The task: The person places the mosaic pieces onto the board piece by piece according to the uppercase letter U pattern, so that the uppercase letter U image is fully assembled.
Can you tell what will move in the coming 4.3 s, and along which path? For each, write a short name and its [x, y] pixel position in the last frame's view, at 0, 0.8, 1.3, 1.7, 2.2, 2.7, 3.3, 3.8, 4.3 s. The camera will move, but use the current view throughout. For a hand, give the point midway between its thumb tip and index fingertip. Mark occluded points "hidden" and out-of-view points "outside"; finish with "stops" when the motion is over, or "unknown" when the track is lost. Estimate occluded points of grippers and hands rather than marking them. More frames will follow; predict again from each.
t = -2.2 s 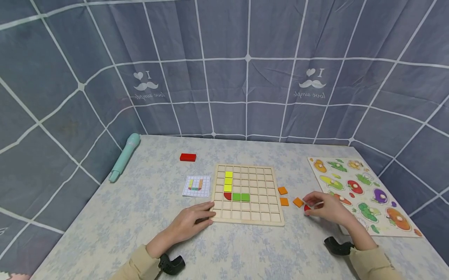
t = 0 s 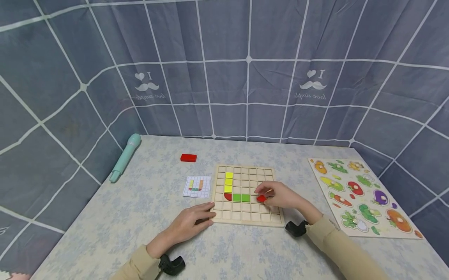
orange square tile: [298, 204] [298, 204] [298, 204] [298, 204] [298, 204] [298, 204] [299, 202] [297, 200] [276, 187]
right hand: [258, 198] [254, 198] [254, 198] [257, 196] [279, 192] [290, 197] [292, 201] [291, 199] [271, 186]

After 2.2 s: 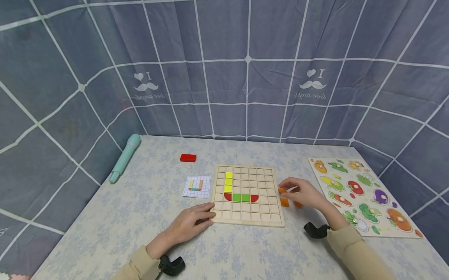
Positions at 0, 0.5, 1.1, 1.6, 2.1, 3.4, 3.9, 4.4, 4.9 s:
orange square tile: [298, 205] [298, 205] [299, 202] [297, 199] [276, 186] [254, 190] stops
right hand: [279, 192] [290, 197] [292, 201] [291, 199] [271, 186] [249, 189] [264, 182] [277, 183] [279, 189]

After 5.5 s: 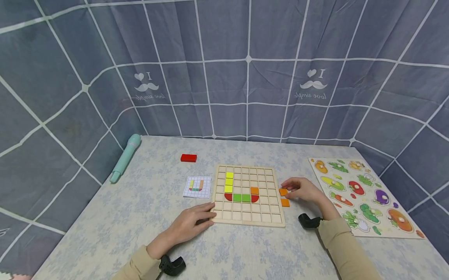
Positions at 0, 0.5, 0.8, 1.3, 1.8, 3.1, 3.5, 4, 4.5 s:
orange square tile: [283, 192] [284, 191] [282, 187] [269, 181] [258, 182] [254, 184] stops
right hand: [281, 192] [283, 190] [281, 185] [268, 180] [256, 180] [264, 176] [278, 183] unknown

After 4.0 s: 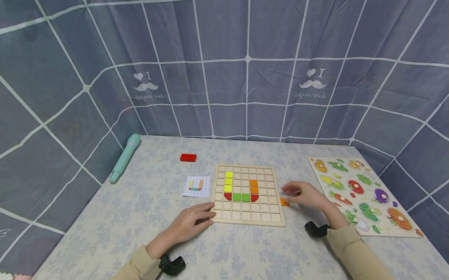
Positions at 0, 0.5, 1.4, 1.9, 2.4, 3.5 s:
orange square tile: [285, 202] [285, 202] [286, 197] [274, 183] [259, 177] [253, 176]

